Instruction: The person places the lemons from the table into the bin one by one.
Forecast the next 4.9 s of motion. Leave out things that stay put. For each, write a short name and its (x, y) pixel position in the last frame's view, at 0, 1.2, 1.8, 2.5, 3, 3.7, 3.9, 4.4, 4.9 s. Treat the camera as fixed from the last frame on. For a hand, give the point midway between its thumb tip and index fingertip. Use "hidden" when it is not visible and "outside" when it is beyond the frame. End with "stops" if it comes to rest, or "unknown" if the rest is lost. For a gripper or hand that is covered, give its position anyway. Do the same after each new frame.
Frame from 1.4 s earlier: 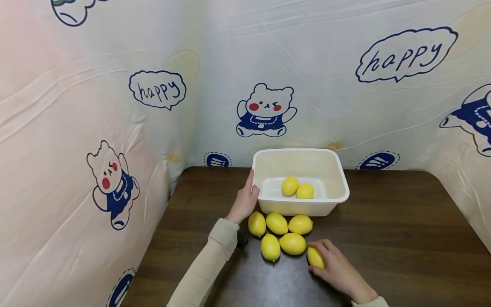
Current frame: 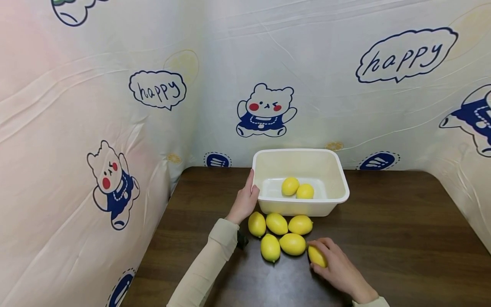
yellow lemon: (318, 258) (323, 249) (325, 244) (328, 236) (331, 230) (333, 222) (333, 220) (335, 215) (336, 210)
right hand: (302, 254) (308, 248) (309, 245) (313, 236) (316, 228) (319, 221) (320, 218) (320, 216) (320, 213)

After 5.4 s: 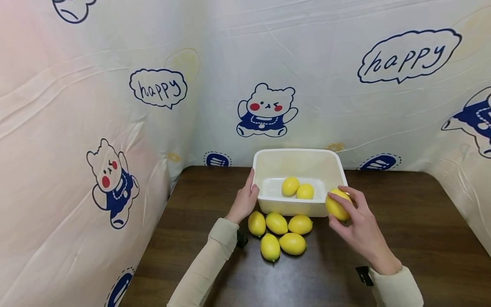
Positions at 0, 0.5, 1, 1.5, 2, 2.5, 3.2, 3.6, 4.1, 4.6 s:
yellow lemon: (338, 205) (338, 201) (338, 196) (338, 191) (337, 186) (335, 180) (330, 181) (327, 183) (321, 183) (321, 183)
right hand: (324, 208) (326, 204) (325, 199) (326, 195) (324, 191) (322, 187) (317, 189) (316, 190) (318, 193) (316, 195)

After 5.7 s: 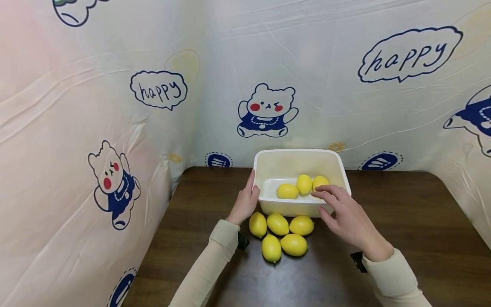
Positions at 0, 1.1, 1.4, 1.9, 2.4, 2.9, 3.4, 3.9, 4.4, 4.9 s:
yellow lemon: (294, 245) (294, 245) (294, 245) (294, 245) (294, 245) (292, 245) (294, 249) (295, 252) (297, 256) (297, 257)
right hand: (309, 203) (289, 233) (287, 238) (282, 243) (280, 247) (281, 252) (284, 256) (284, 258) (284, 261) (282, 262)

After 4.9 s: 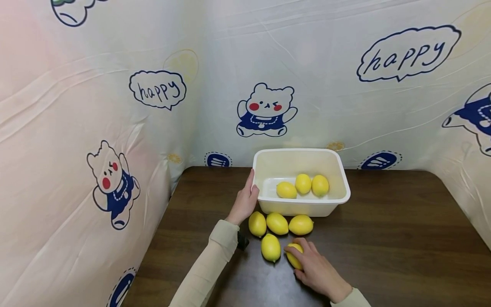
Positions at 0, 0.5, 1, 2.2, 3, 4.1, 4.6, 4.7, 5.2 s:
yellow lemon: (296, 256) (296, 256) (296, 256) (296, 256) (298, 254) (298, 251) (298, 249) (298, 248) (299, 244)
right hand: (282, 261) (282, 261) (282, 261) (282, 260) (284, 258) (284, 255) (283, 253) (284, 253) (285, 248)

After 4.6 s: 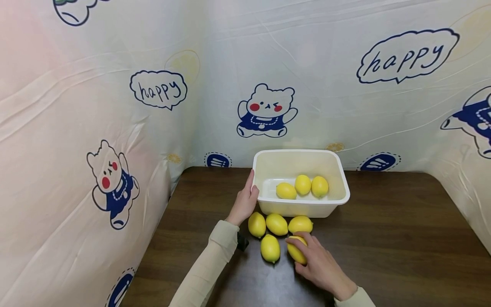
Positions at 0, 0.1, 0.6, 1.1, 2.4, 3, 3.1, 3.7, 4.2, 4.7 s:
yellow lemon: (298, 249) (298, 248) (299, 244) (301, 241) (307, 231) (309, 226) (309, 225) (314, 218) (317, 213) (320, 208)
right hand: (283, 254) (283, 253) (285, 249) (286, 245) (292, 231) (295, 227) (295, 226) (300, 219) (303, 214) (307, 209)

